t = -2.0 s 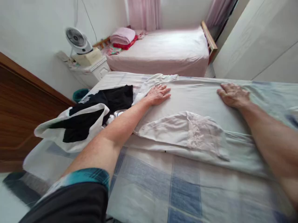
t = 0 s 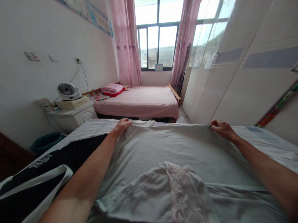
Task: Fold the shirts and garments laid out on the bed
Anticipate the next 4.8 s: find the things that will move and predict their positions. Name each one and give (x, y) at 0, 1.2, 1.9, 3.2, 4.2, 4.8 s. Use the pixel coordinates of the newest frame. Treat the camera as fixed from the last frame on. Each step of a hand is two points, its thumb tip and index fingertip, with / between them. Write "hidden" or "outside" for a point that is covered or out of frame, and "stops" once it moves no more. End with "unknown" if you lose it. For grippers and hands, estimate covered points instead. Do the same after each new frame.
pale gray shirt with lace sleeves and black lettering: (170, 170) (186, 190) (177, 180) (184, 198) (182, 193) (179, 199)
left hand: (133, 121)/(132, 125) (111, 176)/(118, 161) (113, 154)/(117, 153) (127, 156)/(127, 154) unknown
right hand: (212, 126)/(210, 125) (283, 201)/(266, 189) (153, 142)/(157, 135) (155, 130)/(158, 128) (167, 154)/(168, 146) (179, 184)/(172, 167)

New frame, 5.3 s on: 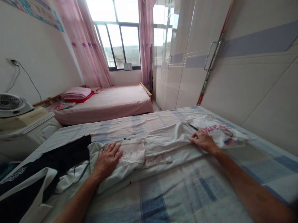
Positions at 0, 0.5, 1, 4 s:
right hand: (191, 137)/(194, 139) (194, 135)/(194, 134) (182, 129)/(181, 125) (160, 135)/(153, 131)

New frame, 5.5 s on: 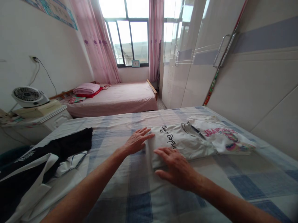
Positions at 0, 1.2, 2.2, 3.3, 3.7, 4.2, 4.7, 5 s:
pale gray shirt with lace sleeves and black lettering: (179, 144) (160, 125) (147, 149) (146, 152) (144, 152) stops
left hand: (142, 142)/(154, 135) (132, 95)/(133, 94) (115, 139)/(117, 134) (122, 128)/(125, 128) (120, 126)/(123, 125) (125, 128)/(125, 129) (123, 126)/(123, 128) (123, 125)/(121, 126)
right hand: (159, 168)/(155, 150) (172, 89)/(173, 87) (177, 137)/(176, 131) (148, 128)/(146, 126) stops

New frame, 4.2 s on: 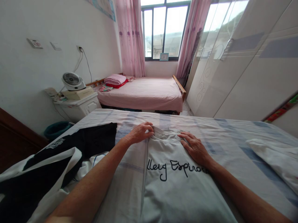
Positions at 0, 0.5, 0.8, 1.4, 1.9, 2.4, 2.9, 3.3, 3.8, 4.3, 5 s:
pale gray shirt with lace sleeves and black lettering: (176, 177) (176, 177) (176, 176) (176, 176) (176, 176) (179, 178) (179, 178) (177, 169) (177, 165) (173, 157) outside
left hand: (152, 133)/(153, 134) (151, 131)/(151, 133) (152, 130)/(149, 131) (155, 132)/(153, 128) (155, 131)/(154, 131) (166, 142)/(168, 135) (164, 146)/(165, 136) (163, 168)/(157, 154) (171, 198)/(181, 182) (166, 199)/(176, 185) (155, 174)/(157, 159)
right hand: (182, 140)/(178, 137) (182, 141)/(178, 137) (182, 141)/(177, 137) (182, 141)/(178, 136) (182, 141)/(178, 136) (180, 142)/(176, 134) (187, 138)/(183, 131) (191, 162)/(188, 150) outside (194, 182)/(194, 179) unknown

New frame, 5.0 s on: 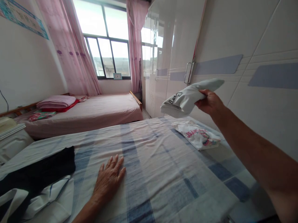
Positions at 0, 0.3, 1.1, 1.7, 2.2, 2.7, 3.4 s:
pale gray shirt with lace sleeves and black lettering: (189, 99) (199, 133) (190, 129) stops
left hand: (122, 168)/(122, 158) (123, 168)/(123, 158) (124, 150)/(123, 144) (111, 127)/(110, 128) (107, 131)/(106, 131) (104, 127)/(104, 127) (106, 127)/(106, 125)
right hand: (201, 92)/(197, 90) (217, 132)/(208, 133) (142, 145)/(141, 140) (137, 124)/(140, 122) (140, 123)/(141, 124) (141, 121)/(141, 121) (137, 124)/(138, 121)

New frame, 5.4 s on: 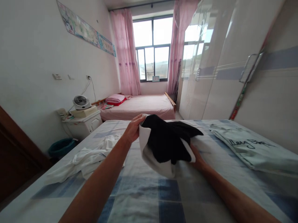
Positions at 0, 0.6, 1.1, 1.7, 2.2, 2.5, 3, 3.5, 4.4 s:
black shirt with white trim: (167, 141) (163, 147) (165, 150) (181, 147) (172, 140) (167, 155) (167, 159) (168, 157) (172, 142)
left hand: (147, 118)/(147, 119) (153, 145)/(152, 139) (152, 137)/(154, 138) (151, 152)/(155, 148) (130, 149)/(134, 142) (132, 143)/(132, 141) (143, 134)/(141, 134) (128, 156)/(129, 156) (128, 119)/(129, 115)
right hand: (184, 146)/(183, 136) (183, 145)/(183, 140) (198, 135)/(195, 134) (218, 114)/(216, 114) (219, 138)/(216, 139) (212, 146)/(210, 146) (191, 135)/(190, 133) unknown

